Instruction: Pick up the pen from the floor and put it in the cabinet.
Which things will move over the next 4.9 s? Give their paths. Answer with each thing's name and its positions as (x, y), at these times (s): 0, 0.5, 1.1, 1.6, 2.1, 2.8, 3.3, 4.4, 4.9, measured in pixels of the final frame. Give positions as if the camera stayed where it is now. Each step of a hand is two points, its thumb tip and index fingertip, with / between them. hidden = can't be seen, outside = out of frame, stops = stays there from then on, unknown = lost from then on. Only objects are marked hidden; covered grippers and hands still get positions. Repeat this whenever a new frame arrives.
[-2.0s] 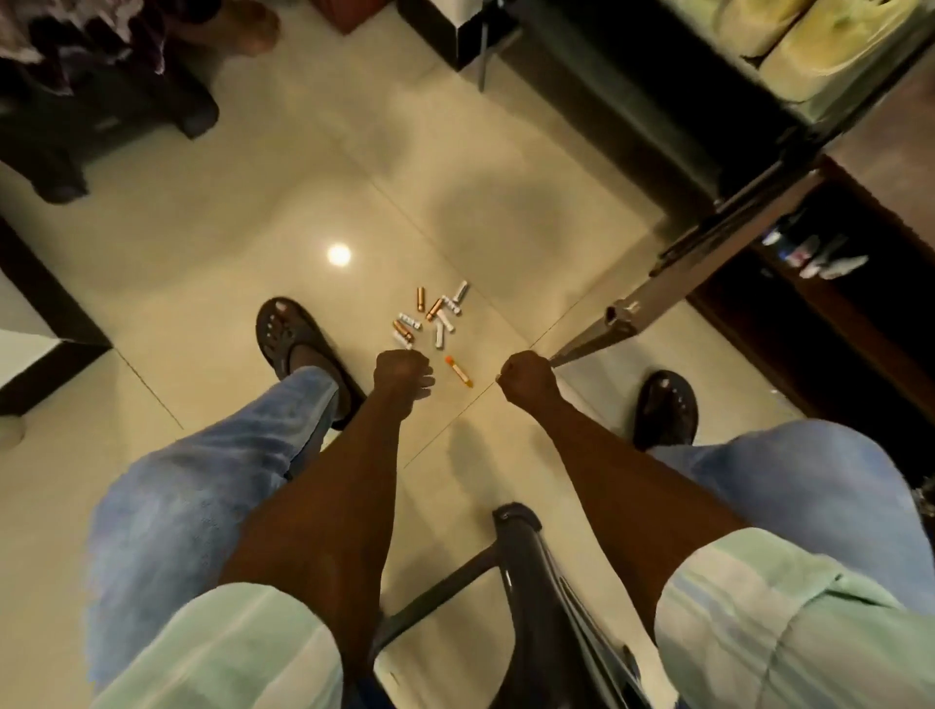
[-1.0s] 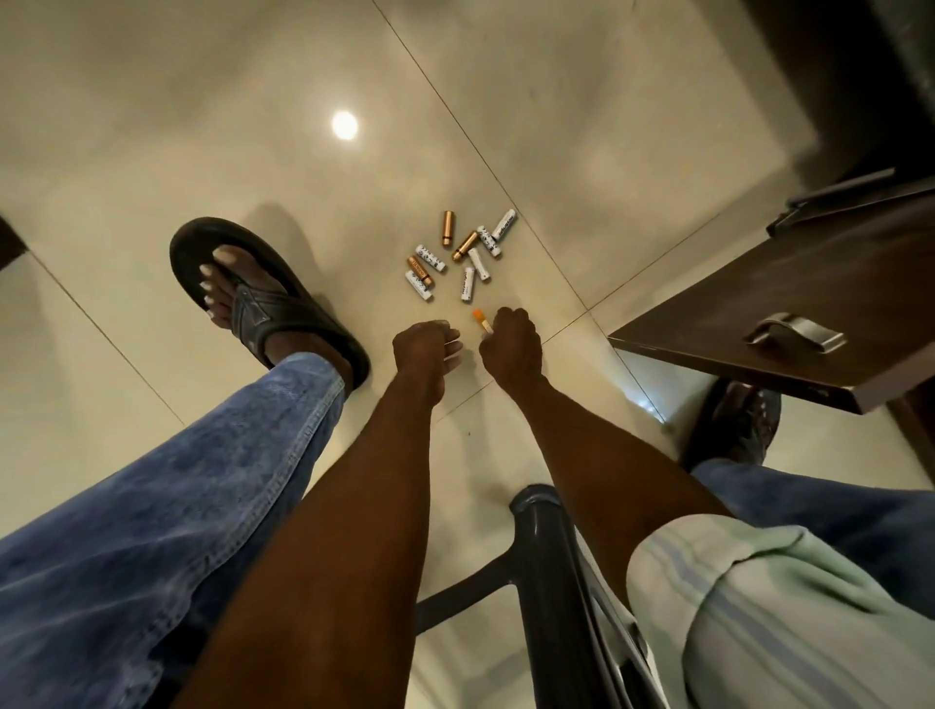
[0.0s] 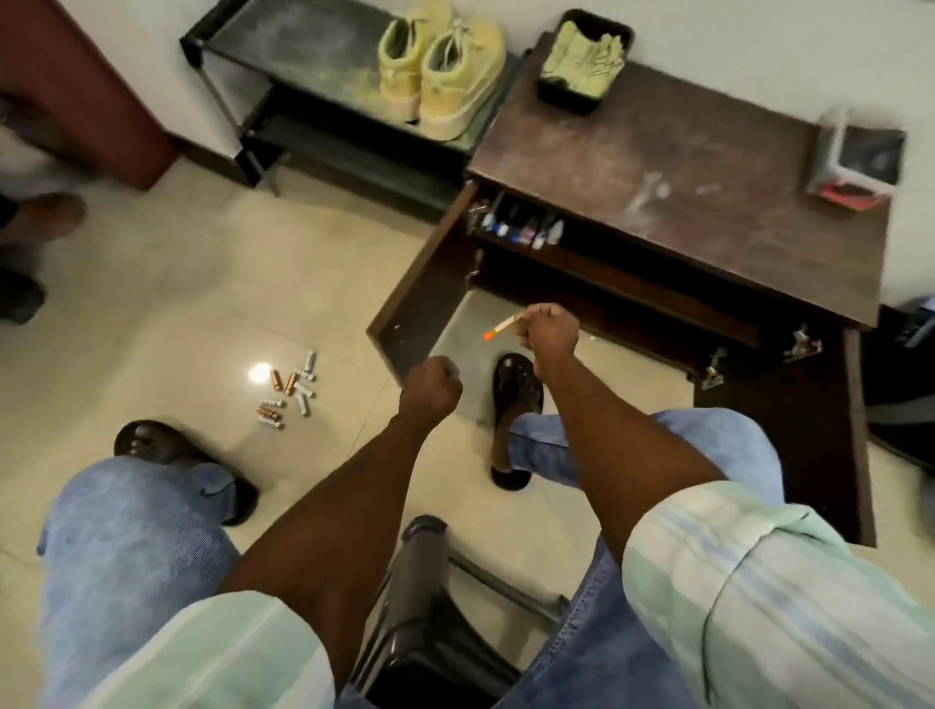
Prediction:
orange and white pen: (503, 326) (568, 252) (561, 247) (559, 248) (559, 248) (559, 248) hidden hidden hidden
white battery: (270, 421) (270, 421) (270, 421) (270, 421) (270, 421) (270, 421) (270, 421) (263, 452) (260, 449)
copper battery: (270, 414) (270, 414) (270, 414) (270, 414) (270, 414) (270, 414) (270, 414) (264, 426) (255, 452)
left hand: (451, 378)/(462, 378) (513, 307)/(527, 311) (508, 313)/(521, 319) (495, 310)/(506, 317) (352, 418)/(362, 418) (266, 422)/(272, 415) (241, 431)/(250, 425) (229, 438)/(235, 434) (230, 430)/(239, 430)
right hand: (530, 321)/(531, 313) (583, 241)/(583, 244) (566, 252)/(565, 260) (539, 295)/(535, 293) (406, 385)/(408, 386) (328, 413)/(331, 417) (272, 425)/(283, 416) (259, 423)/(266, 417) (259, 407)/(267, 402)

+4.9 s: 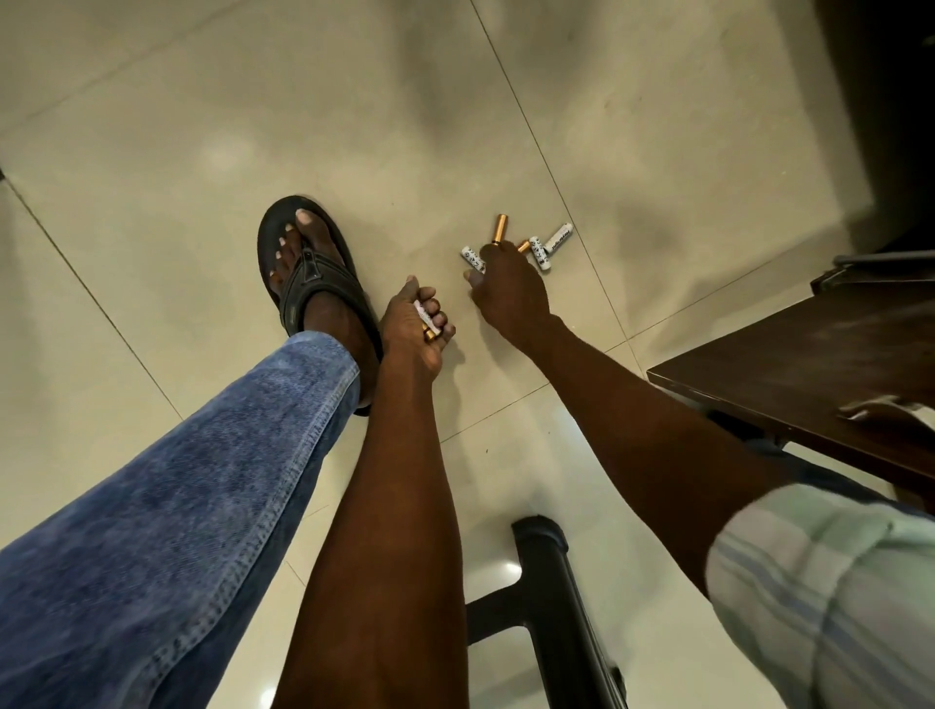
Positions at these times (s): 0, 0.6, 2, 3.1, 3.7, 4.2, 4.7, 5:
white battery: (473, 259) (444, 309) (471, 305) (485, 296) (483, 291) (488, 282) (493, 285) (523, 284)
copper battery: (500, 230) (500, 230) (454, 308) (477, 305) (473, 301) (479, 292) (483, 294) (512, 292)
copper battery: (523, 246) (502, 259) (463, 327) (475, 315) (473, 311) (479, 301) (486, 304) hidden
white battery: (516, 299) (516, 299) (516, 299) hidden (551, 294) (533, 289) (561, 258) (570, 280)
white battery: hidden hidden (533, 282) (528, 269) (559, 299) hidden hidden hidden
white battery: (539, 253) (539, 253) (539, 253) (539, 253) (539, 253) (541, 273) hidden hidden
white battery: (558, 238) (558, 238) (558, 238) (558, 238) (558, 238) (558, 238) (574, 239) (582, 257)
left hand: (417, 280)/(435, 295) (430, 271)/(448, 290) (448, 264)/(474, 284) (488, 305)/(486, 277) (485, 301)/(483, 273) (489, 291)/(487, 262) (496, 290)/(496, 267) (545, 260)/(540, 257)
right hand: (472, 273)/(482, 269) (486, 253)/(495, 265) (519, 287)/(521, 306) (532, 286)/(544, 265) (548, 273)/(549, 270) (533, 276)/(533, 290) (567, 236)/(578, 251) (576, 257)/(580, 281)

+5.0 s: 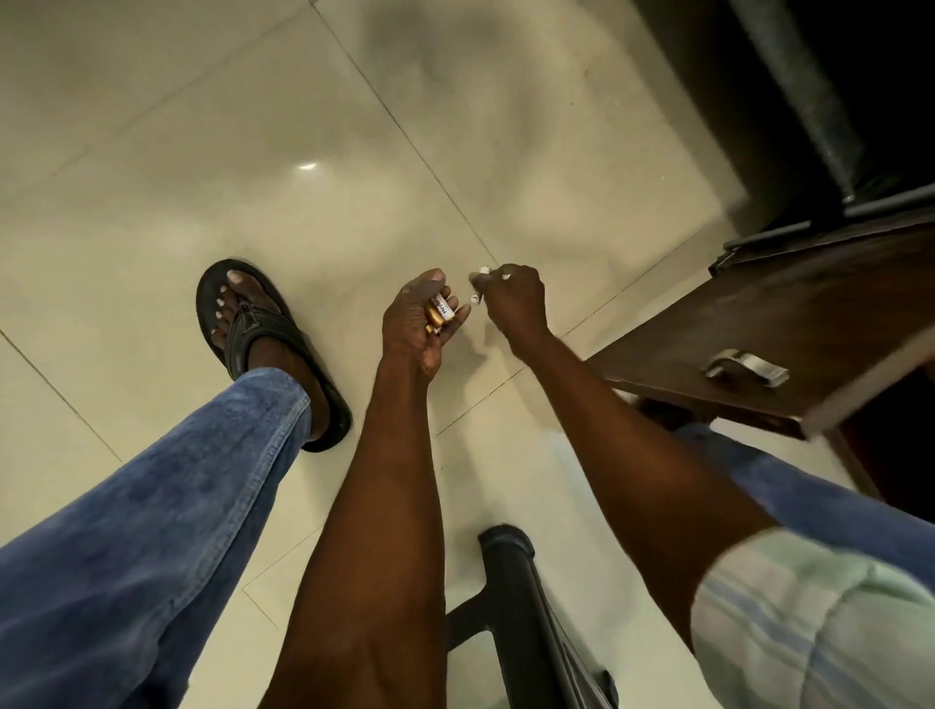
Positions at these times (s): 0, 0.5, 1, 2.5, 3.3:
white battery: (443, 307) (735, 576) outside outside outside
left hand: (446, 283)/(442, 280) (859, 480)/(890, 548) unknown
right hand: (475, 276)/(481, 296) (925, 585)/outside unknown

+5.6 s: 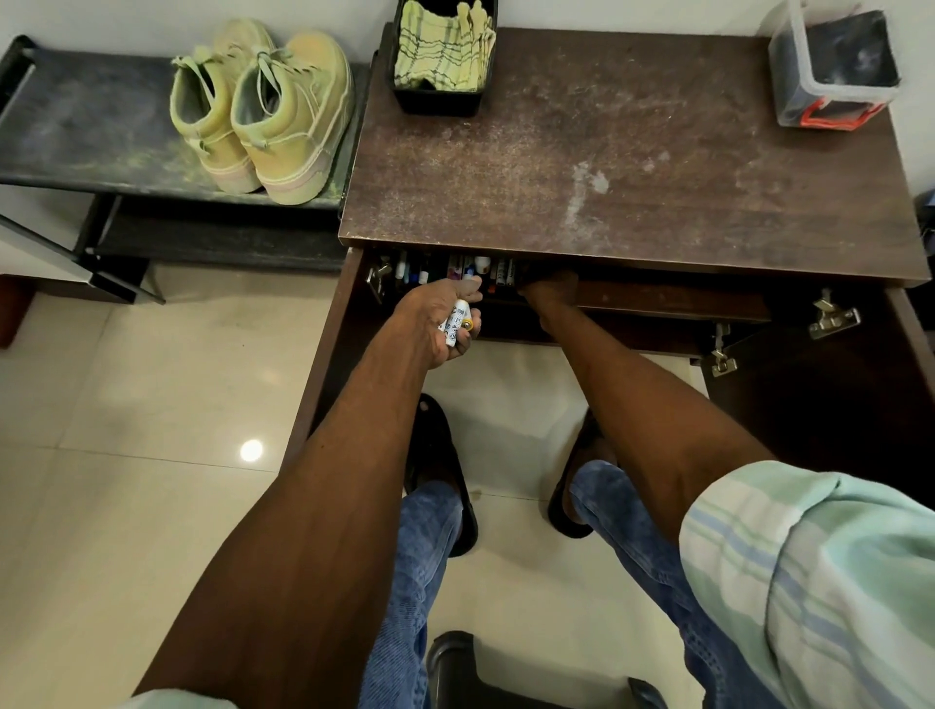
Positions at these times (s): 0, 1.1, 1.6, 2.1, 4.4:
white battery: (454, 322) (502, 332) (478, 332) (473, 321) (478, 330)
left hand: (482, 284)/(483, 303) (543, 322)/(546, 319) (509, 316)/(516, 316) (504, 300)/(509, 300) (506, 328)/(507, 315)
right hand: (519, 276)/(532, 271) (542, 306)/(541, 316) (529, 316)/(530, 309) (529, 271)/(544, 272) (541, 267)/(546, 270)

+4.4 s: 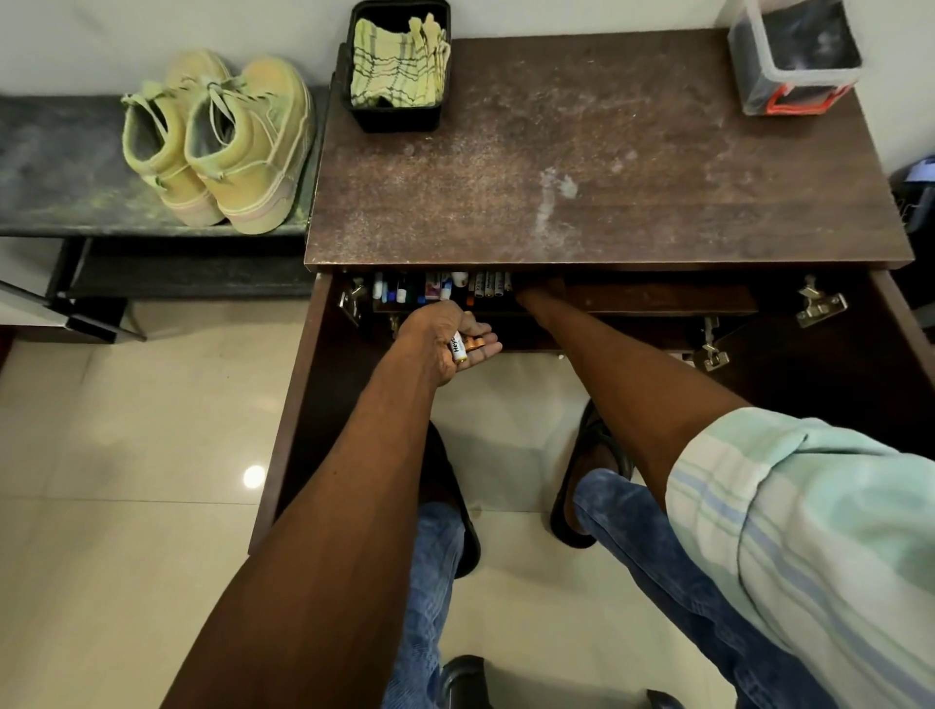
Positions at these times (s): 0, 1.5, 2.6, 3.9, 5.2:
white battery: (457, 346) (454, 345) (484, 344) stops
left hand: (485, 344)/(486, 329) (469, 331)/(473, 324) (497, 338)/(492, 319) (493, 341)/(493, 327) (490, 346)/(489, 320)
right hand: (519, 275)/(525, 278) (527, 280)/(532, 290) (546, 314)/(535, 304) (537, 284)/(540, 284) unknown

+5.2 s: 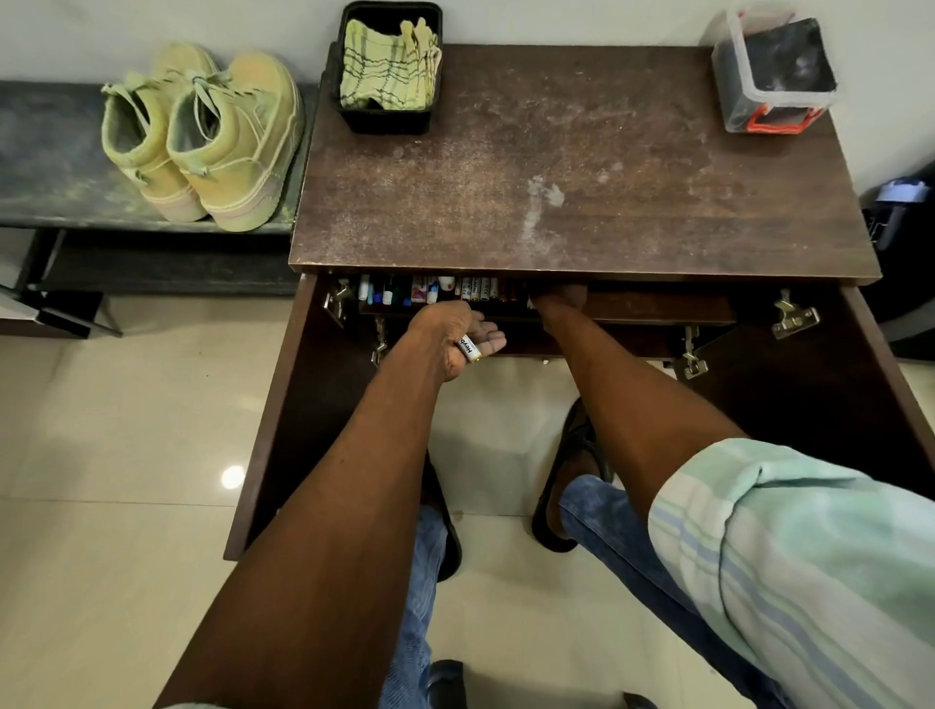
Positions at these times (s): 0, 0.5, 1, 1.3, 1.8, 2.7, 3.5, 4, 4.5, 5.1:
brown wooden cabinet door: (289, 402) (289, 402) (289, 402) (289, 402) (289, 402) (289, 402) (289, 402) (289, 402) (324, 424) (377, 397)
white battery: (467, 348) (470, 350) (476, 345) (474, 347) (480, 341) hidden (547, 292) stops
left hand: (474, 351)/(474, 325) (482, 346)/(482, 327) (482, 348)/(483, 325) (476, 346)/(478, 327) (477, 332)/(493, 326) (500, 321)/(491, 320) unknown

